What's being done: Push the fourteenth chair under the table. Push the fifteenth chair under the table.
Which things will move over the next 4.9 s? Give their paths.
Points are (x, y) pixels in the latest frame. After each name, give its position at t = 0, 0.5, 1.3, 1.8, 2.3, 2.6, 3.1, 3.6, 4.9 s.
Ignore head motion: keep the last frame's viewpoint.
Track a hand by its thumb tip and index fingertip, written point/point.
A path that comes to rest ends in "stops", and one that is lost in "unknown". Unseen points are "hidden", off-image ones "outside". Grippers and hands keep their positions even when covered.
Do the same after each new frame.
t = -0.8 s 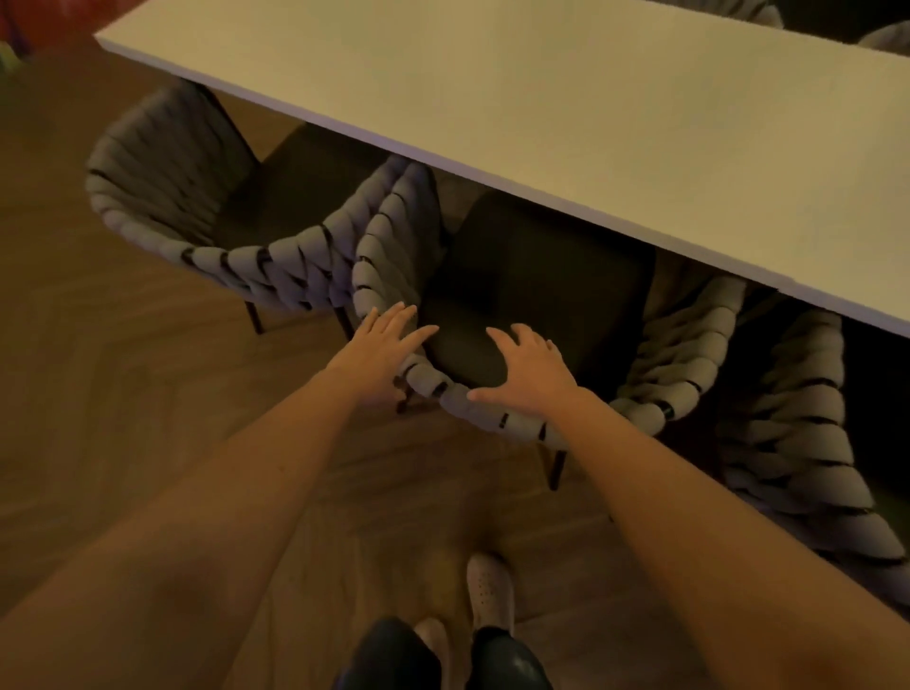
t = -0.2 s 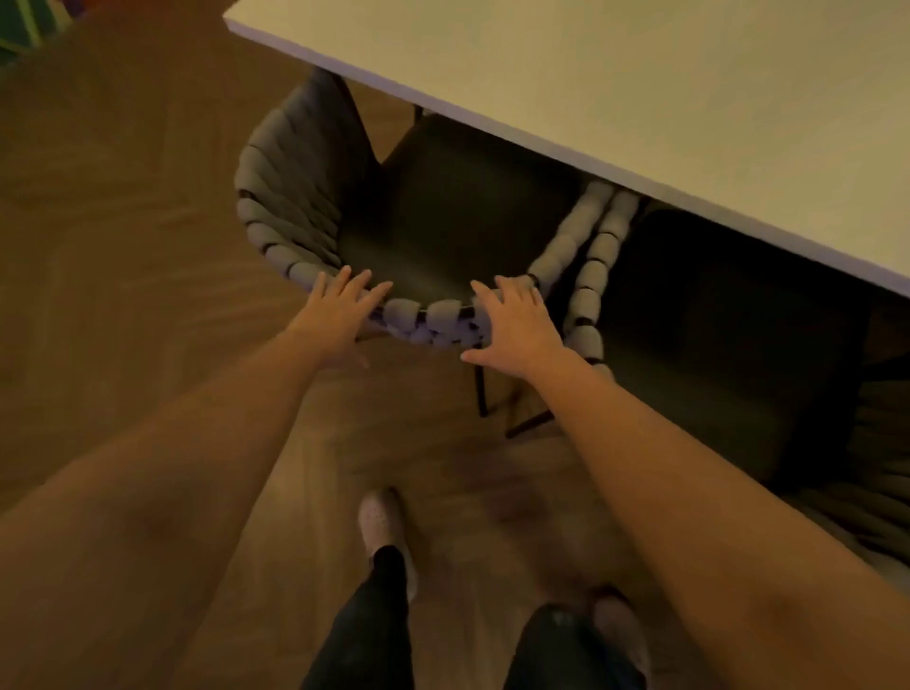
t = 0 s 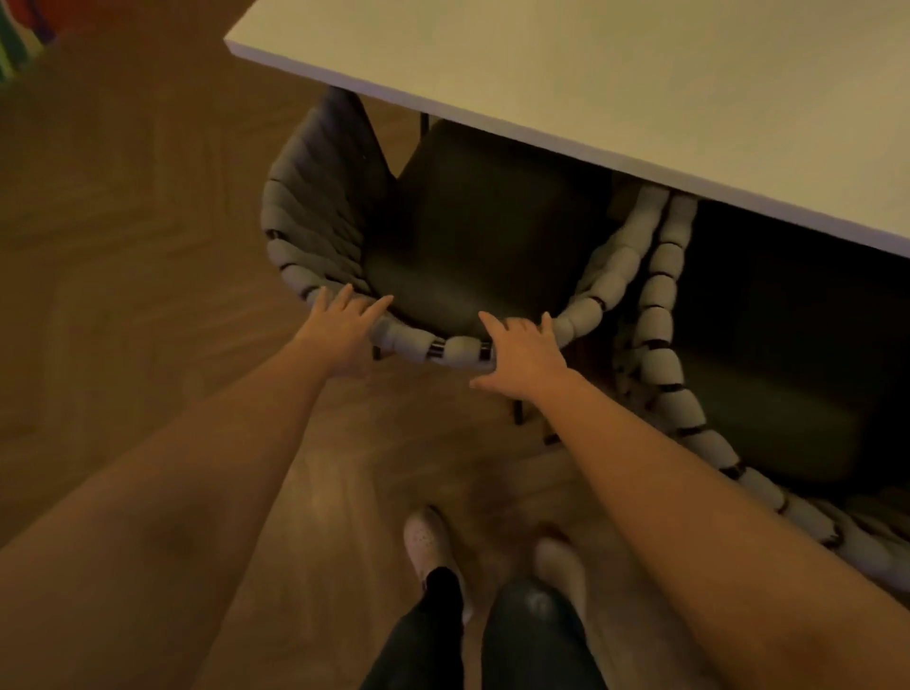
grey woven chair with dark seat: (466, 245) (461, 239) (402, 275) (402, 249) (419, 223) (423, 223) (428, 224) (399, 213) (399, 213)
grey woven chair with dark seat: (782, 377) (782, 377) (782, 377) (782, 377) (782, 377) (782, 377) (782, 377) (782, 377) (753, 371)
left hand: (369, 368)/(388, 291) (344, 318)/(371, 303) (278, 370)/(297, 360) (262, 329)/(283, 322) (277, 283)/(291, 281) (276, 280)/(288, 279) (283, 307)/(312, 273) (521, 370)/(549, 305) (698, 486)/(702, 474)
right hand: (469, 381)/(483, 311) (445, 345)/(444, 348) (367, 399)/(372, 387) (369, 359)/(369, 348) (372, 317)/(377, 309) (372, 315)/(379, 304) (361, 328)/(380, 279) (583, 401)/(638, 341) (860, 584)/(846, 547)

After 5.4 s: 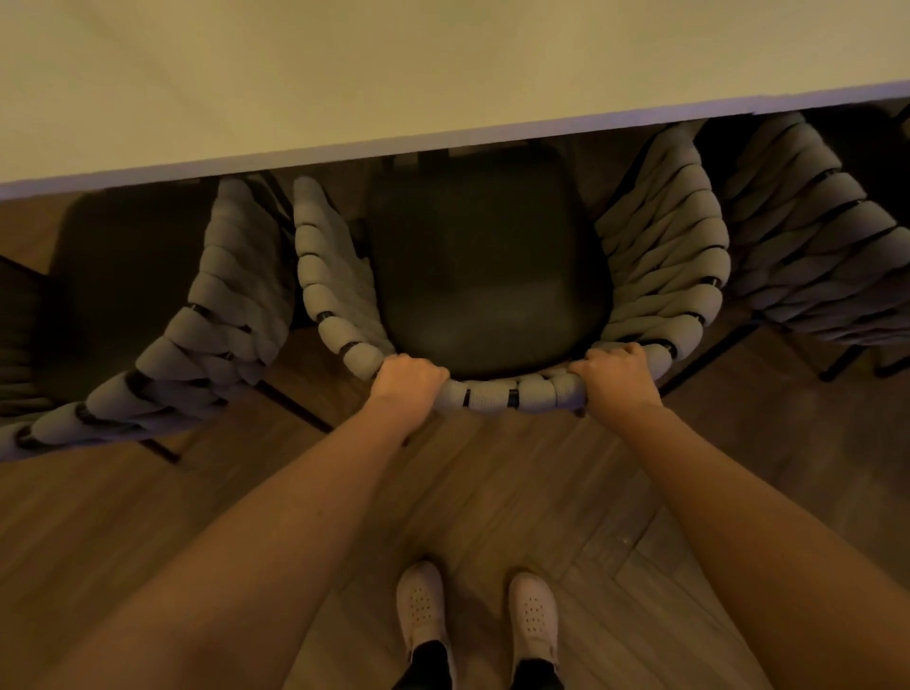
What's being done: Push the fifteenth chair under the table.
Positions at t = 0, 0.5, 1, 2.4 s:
grey woven chair with dark seat: (498, 273) (487, 270) (492, 263) (484, 256)
left hand: (429, 386)/(439, 374) (419, 379)/(435, 366) (433, 362)/(442, 350) (465, 389)/(455, 349)
right hand: (573, 395)/(564, 372) (566, 385)/(553, 365) (576, 364)/(563, 342) (575, 370)/(546, 322)

